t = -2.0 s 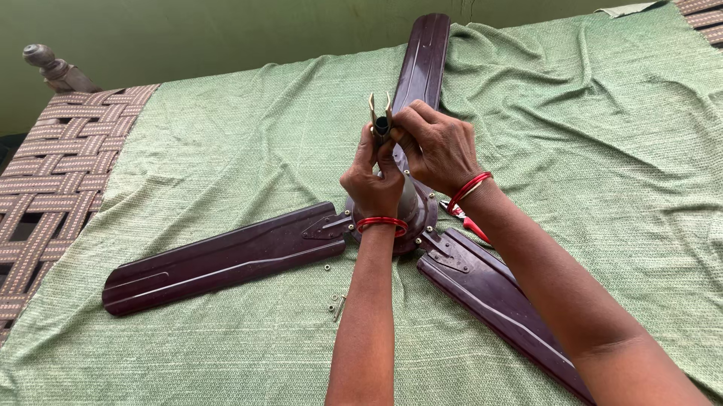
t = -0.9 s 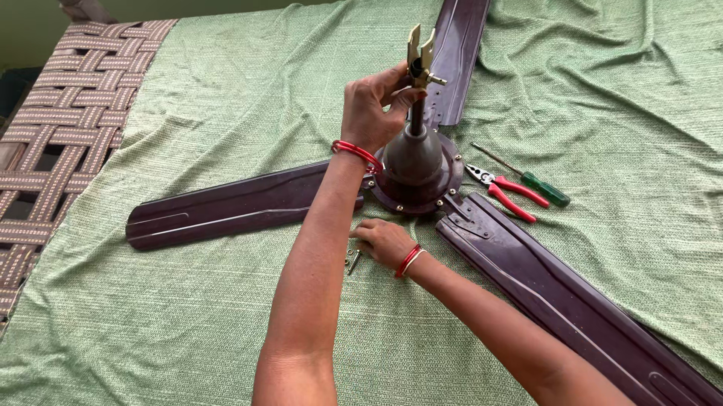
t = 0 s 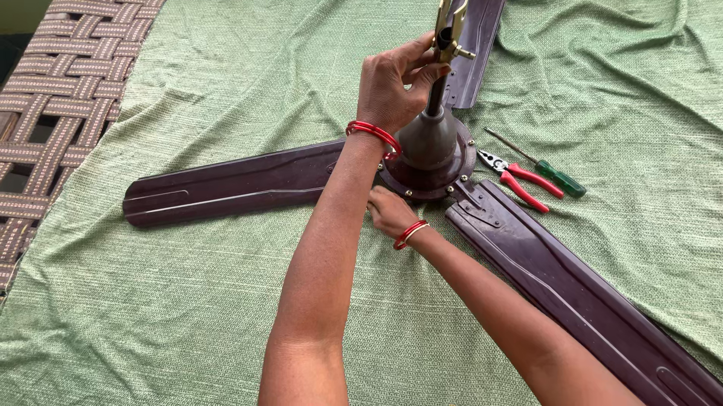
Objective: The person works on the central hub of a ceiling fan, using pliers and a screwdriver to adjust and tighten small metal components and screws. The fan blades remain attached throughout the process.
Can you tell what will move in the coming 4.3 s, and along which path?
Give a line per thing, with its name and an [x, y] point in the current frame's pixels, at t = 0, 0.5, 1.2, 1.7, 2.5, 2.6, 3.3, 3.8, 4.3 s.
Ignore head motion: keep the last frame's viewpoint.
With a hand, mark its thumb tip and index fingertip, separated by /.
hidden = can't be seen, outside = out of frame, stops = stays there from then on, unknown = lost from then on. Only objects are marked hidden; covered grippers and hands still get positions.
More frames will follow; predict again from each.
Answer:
long metal bolt: hidden hidden [453, 129] [531, 35] [501, 56] [496, 57] outside outside outside
left hand: [439, 65]/[444, 30] [438, 66]/[443, 32] [448, 69]/[439, 28] [449, 62]/[441, 27] [466, 83]/[456, 50] [467, 81]/[460, 50] [412, 38]/[411, 27] [431, 33]/[424, 20] [427, 29]/[423, 17]
right hand: [368, 207]/[366, 203] [350, 213]/[359, 205] [442, 136]/[439, 129] [506, 39]/[498, 45] [477, 63]/[469, 69] [473, 65]/[464, 71] [498, 5]/outside outside outside

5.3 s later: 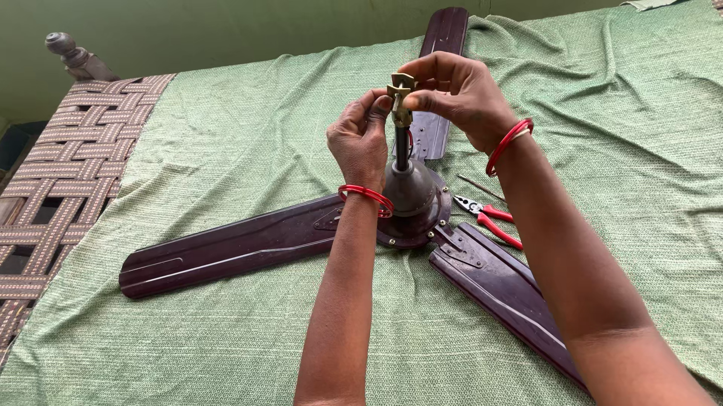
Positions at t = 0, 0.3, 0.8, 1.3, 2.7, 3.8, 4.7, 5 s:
small metal nut: hidden hidden hidden hidden [414, 125] [441, 94] [430, 90] [429, 89]
left hand: [387, 99]/[386, 90] [390, 104]/[389, 94] [381, 103]/[377, 91] [379, 104]/[370, 84] [407, 133]/[408, 127] [416, 103]/[385, 78] [412, 102]/[384, 84] [410, 102]/[382, 85]
right hand: [412, 103]/[406, 75] [403, 102]/[400, 72] [410, 88]/[391, 76] [407, 87]/[386, 76] [419, 136]/[418, 127] [439, 106]/[447, 94] [429, 96]/[432, 85] [427, 94]/[431, 84]

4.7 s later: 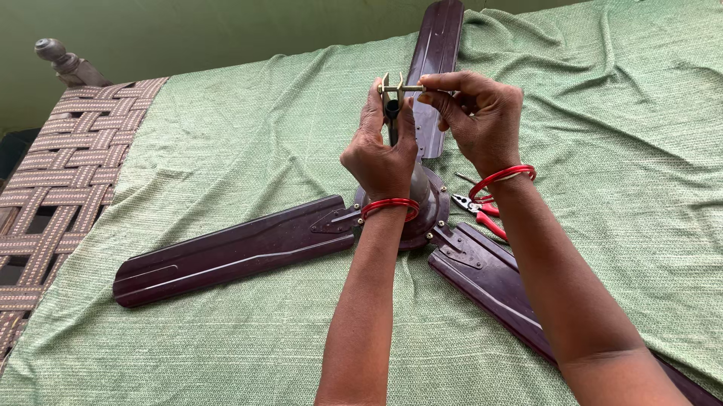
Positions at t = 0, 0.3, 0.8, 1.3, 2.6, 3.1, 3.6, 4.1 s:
left hand: [407, 101]/[377, 82] [405, 101]/[376, 83] [407, 101]/[363, 80] [408, 101]/[376, 79] stops

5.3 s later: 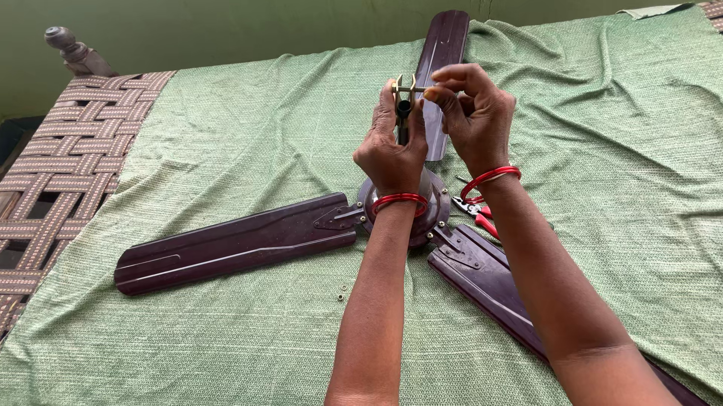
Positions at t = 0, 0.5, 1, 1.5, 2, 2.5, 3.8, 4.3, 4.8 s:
right hand: [430, 89]/[438, 81] [426, 96]/[431, 90] [420, 98]/[431, 86] [423, 94]/[430, 80] [421, 101]/[437, 81] [417, 109]/[432, 88] [422, 93]/[429, 86] [432, 84]/[430, 82] [421, 98]/[431, 79]

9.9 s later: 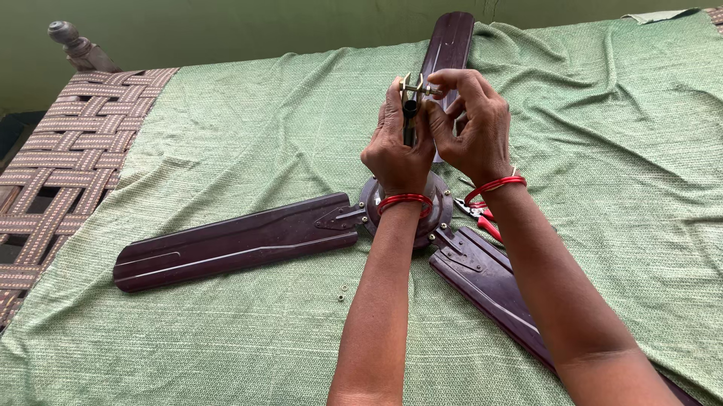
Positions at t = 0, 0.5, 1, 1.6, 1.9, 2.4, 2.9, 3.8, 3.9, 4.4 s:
red-handled pliers: [482, 215] [482, 215] [482, 215] [482, 215] [482, 215] [482, 215] [492, 219] [523, 193] [526, 183] [535, 154]
right hand: [432, 101]/[434, 82] [445, 107]/[434, 85] [447, 106]/[434, 87] [446, 105]/[432, 87] [445, 104]/[430, 87] [497, 162]/[495, 156] [491, 238]/[499, 226] [539, 188]/[515, 191] [547, 178]/[527, 190] [541, 169]/[527, 168]

